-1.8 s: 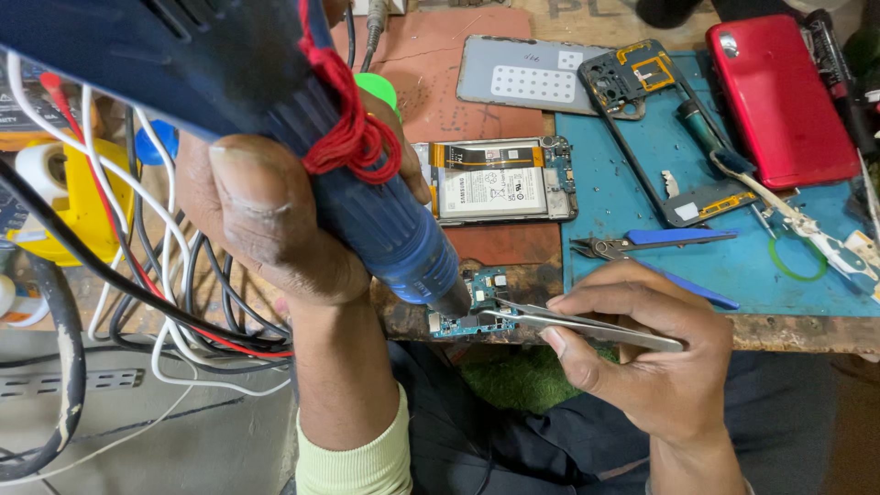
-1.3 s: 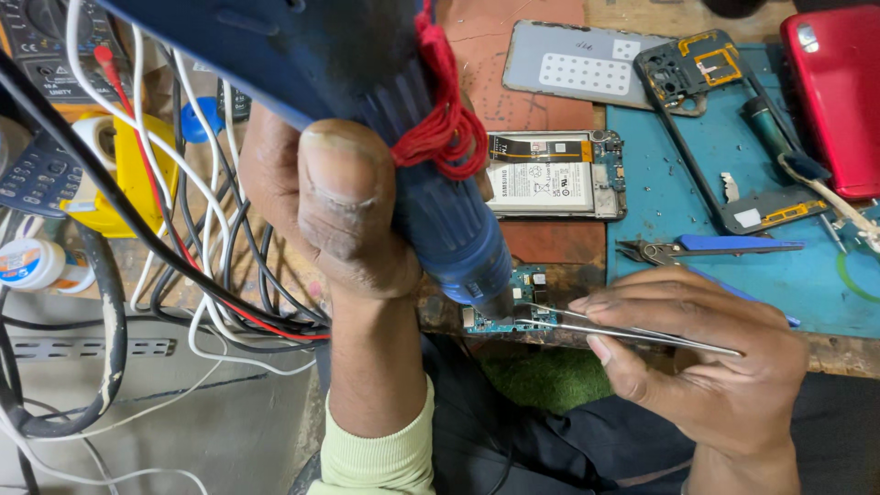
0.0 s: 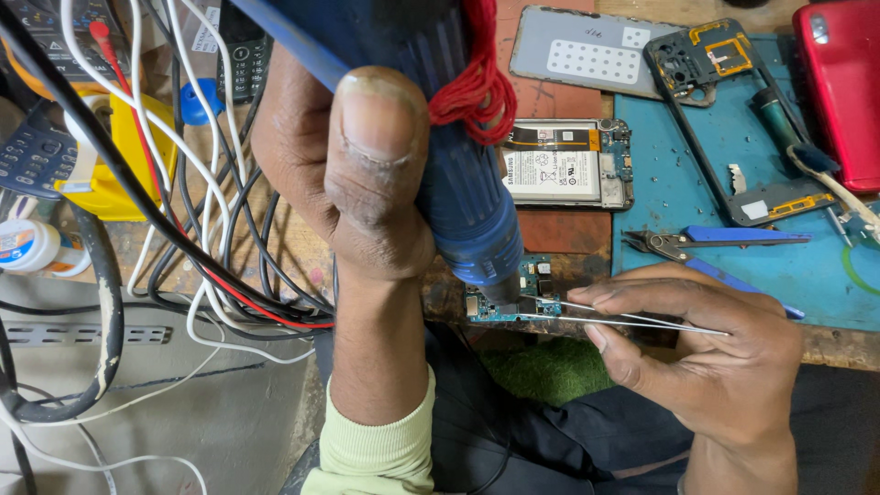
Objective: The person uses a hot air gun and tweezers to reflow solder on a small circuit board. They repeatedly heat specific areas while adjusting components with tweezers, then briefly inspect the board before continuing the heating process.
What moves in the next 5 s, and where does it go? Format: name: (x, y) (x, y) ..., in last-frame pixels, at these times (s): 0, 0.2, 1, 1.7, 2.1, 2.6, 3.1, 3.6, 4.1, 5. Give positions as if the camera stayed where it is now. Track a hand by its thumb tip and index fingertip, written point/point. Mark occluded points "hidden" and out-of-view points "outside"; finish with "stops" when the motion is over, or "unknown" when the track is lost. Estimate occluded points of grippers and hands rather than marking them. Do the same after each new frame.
blue hot air gun: (426, 89) (452, 95) (495, 132) (511, 138) (516, 137) (527, 142) (540, 156) (541, 165) (552, 251) (618, 299)
metal tweezers: (622, 320) (637, 330) (666, 357) (674, 359) (677, 357) (685, 363) (691, 369) (692, 377) (711, 437) (744, 448)
left hand: (380, 120)/(400, 70) (404, 134)/(414, 89) (450, 168)/(446, 131) (468, 178)/(458, 129) (475, 175)/(463, 134) (489, 167)/(469, 116) (494, 192)/(477, 123) (486, 206)/(471, 132) (493, 319)/(463, 225) (588, 366)/(524, 250)
right hand: (596, 332)/(606, 291) (608, 339)/(622, 297) (632, 370)/(648, 323) (640, 370)/(656, 330) (642, 370)/(657, 327) (653, 372)/(669, 332) (658, 379)/(675, 339) (659, 386)/(675, 343) (676, 444)/(697, 405) (711, 464)/(729, 421)

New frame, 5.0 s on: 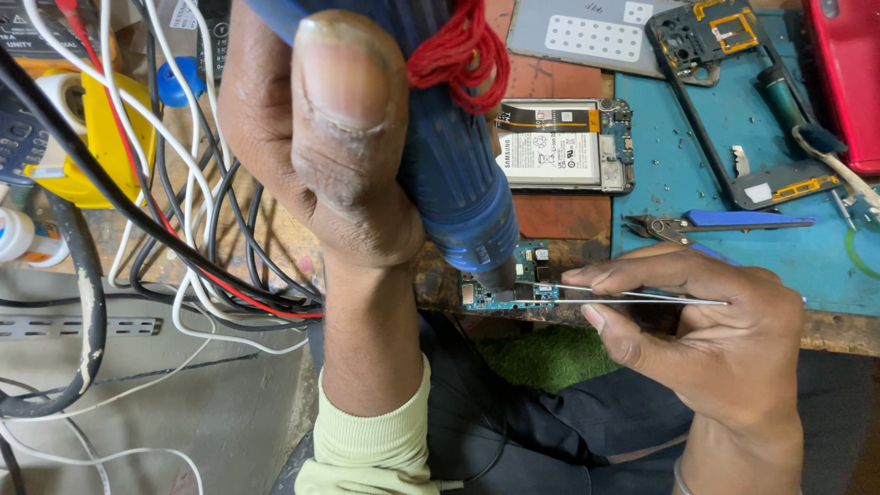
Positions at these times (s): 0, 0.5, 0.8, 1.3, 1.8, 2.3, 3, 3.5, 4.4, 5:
blue hot air gun: (424, 74) (446, 81) (449, 81) (470, 96) (490, 91) (499, 90) hidden hidden (534, 101) (543, 104)
metal tweezers: (622, 298) (636, 302) (637, 302) (650, 310) (658, 300) (663, 300) (665, 300) (670, 304) (698, 309) (698, 308)
left hand: (353, 78)/(365, 60) (376, 89)/(382, 72) (373, 91)/(380, 69) (397, 112)/(402, 79) (429, 109)/(424, 77) (444, 101)/(429, 68) unknown
right hand: (597, 319)/(608, 276) (610, 321)/(622, 278) (609, 320)/(622, 278) (622, 330)/(636, 285) (635, 321)/(645, 279) (640, 323)/(651, 281) (643, 322)/(654, 280) (644, 326)/(659, 284) (668, 320)/(691, 289) (672, 320)/(691, 289)

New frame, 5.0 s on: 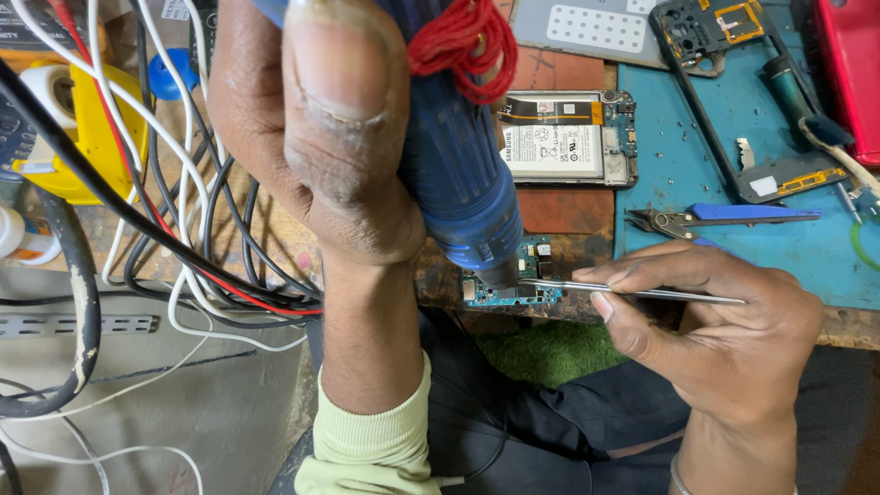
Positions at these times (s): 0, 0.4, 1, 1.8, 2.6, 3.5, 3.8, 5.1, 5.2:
blue hot air gun: (429, 71) (431, 74) (441, 92) (437, 99) (404, 104) (214, 139) (214, 136) (209, 156) (199, 161)
metal tweezers: (633, 292) (641, 300) (640, 305) (638, 310) (638, 307) (652, 315) (654, 314) (732, 257) (740, 258)
left hand: (352, 74)/(361, 34) (347, 76)/(359, 43) (321, 94)/(355, 51) (279, 117)/(343, 53) (188, 153)/(309, 57) (51, 234)/(220, 61) (54, 238)/(217, 59) (62, 283)/(106, 53) (52, 302)/(45, 45)
right hand: (608, 303)/(626, 273) (610, 309)/(629, 279) (612, 316)/(630, 286) (607, 323)/(625, 290) (611, 323)/(629, 287) (624, 333)/(643, 296) (625, 331)/(644, 295) (695, 254)/(741, 232) (707, 251)/(754, 232)

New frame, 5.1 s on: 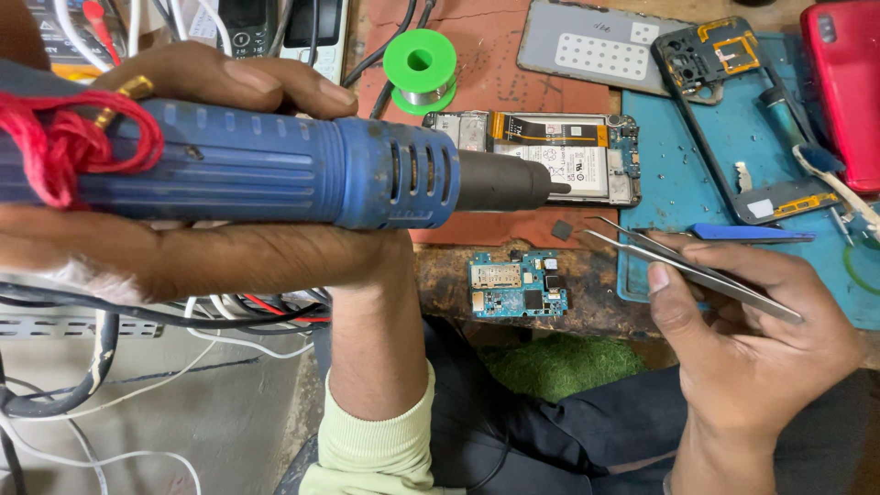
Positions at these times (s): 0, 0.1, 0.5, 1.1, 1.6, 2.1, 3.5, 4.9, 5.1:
blue hot air gun: (186, 162) (184, 165) (163, 260) (508, 12) outside outside stops
metal tweezers: (694, 272) (701, 273) (717, 279) (730, 296) (740, 288) (729, 286) (720, 280) (766, 276) (784, 281)
left hand: (40, 275)/(97, 65) (29, 292)/(40, 57) (30, 444)/outside outside unknown
right hand: (661, 268)/(704, 248) (671, 266)/(715, 249) (696, 274)/(737, 262) (723, 312)/(759, 284) (735, 304)/(770, 277) (721, 297)/(757, 269) (708, 290)/(742, 265) (768, 282)/(807, 276) (775, 284)/(820, 274)

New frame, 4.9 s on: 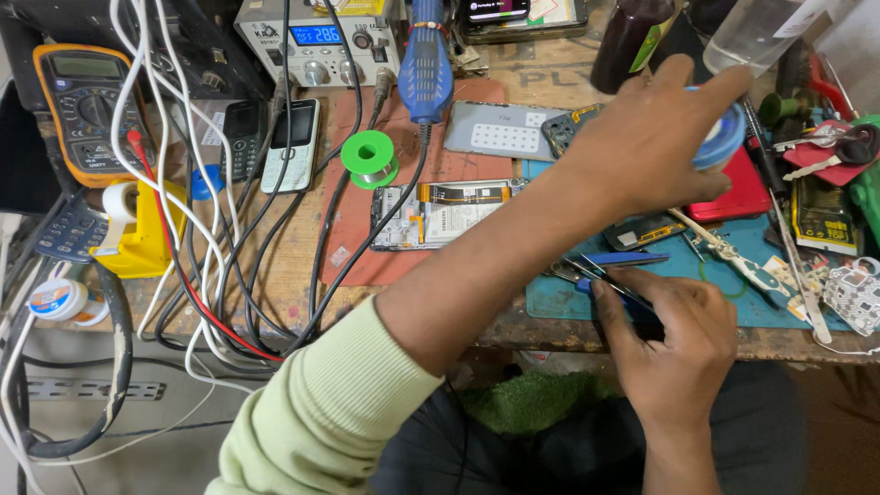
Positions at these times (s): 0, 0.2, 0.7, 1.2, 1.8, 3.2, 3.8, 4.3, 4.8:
metal tweezers: (612, 285) (628, 286) (561, 244) stops
clear plastic flux jar: (715, 148) (759, 159) (726, 157) (726, 157) (722, 160) (747, 160) (741, 156) (737, 154) (733, 153)
round blue jar lid: (720, 133) (765, 146) (598, 126) (593, 129) stops
metal scalpel: (802, 275) (802, 275) (802, 275) (790, 247) (851, 206) (815, 185) (796, 209) (780, 199) (797, 200)
left hand: (718, 183)/(751, 68) (756, 186)/(821, 76) (615, 61)/(616, 46) (676, 81)/(678, 45) (718, 206)/(684, 66) (721, 191)/(738, 73) (735, 200)/(719, 72) (731, 194)/(707, 69) (726, 195)/(699, 66)
right hand: (599, 287)/(620, 278) (606, 288)/(628, 275) (816, 296)/(844, 287) (797, 283)/(813, 279) (861, 234)/(863, 238) (809, 173)/(819, 170) (782, 193)/(796, 183) (778, 185)/(788, 173) (804, 198)/(812, 194)

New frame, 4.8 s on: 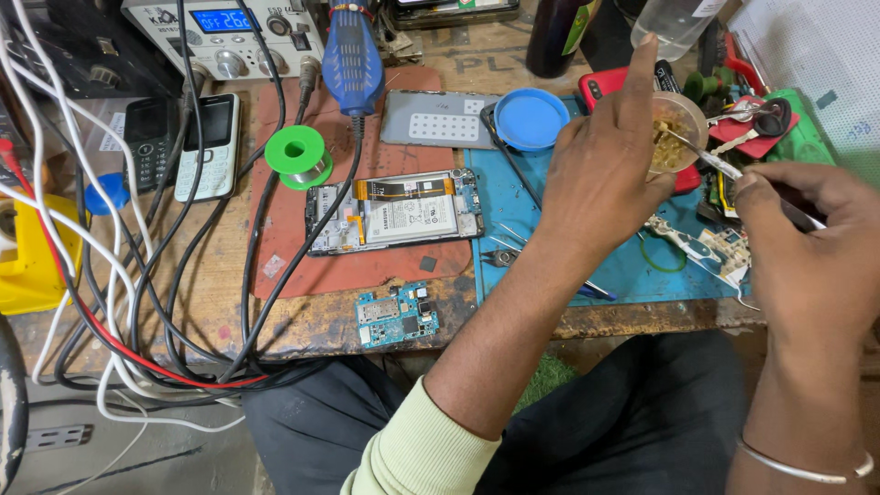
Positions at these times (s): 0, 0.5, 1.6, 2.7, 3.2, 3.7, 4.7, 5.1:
clear plastic flux jar: (674, 133) (673, 133) (684, 136) (667, 135) (647, 134) stops
metal scalpel: (749, 180) (793, 198) (762, 163) (791, 158) (565, 352) (432, 354) (432, 364) (426, 362)
left hand: (671, 177)/(638, 41) (665, 175)/(642, 48) (670, 181)/(666, 50) (674, 177)/(623, 50) (410, 280)/(365, 228) (358, 345)/(310, 281) (352, 349)/(303, 288) (350, 349)/(303, 288)
right hand: (748, 177)/(754, 171) (781, 203)/(788, 190) (734, 151)/(735, 148) (778, 222)/(787, 205) (570, 377)/(578, 355) (443, 374)/(450, 349) (451, 394)/(437, 368) (443, 388)/(435, 363)

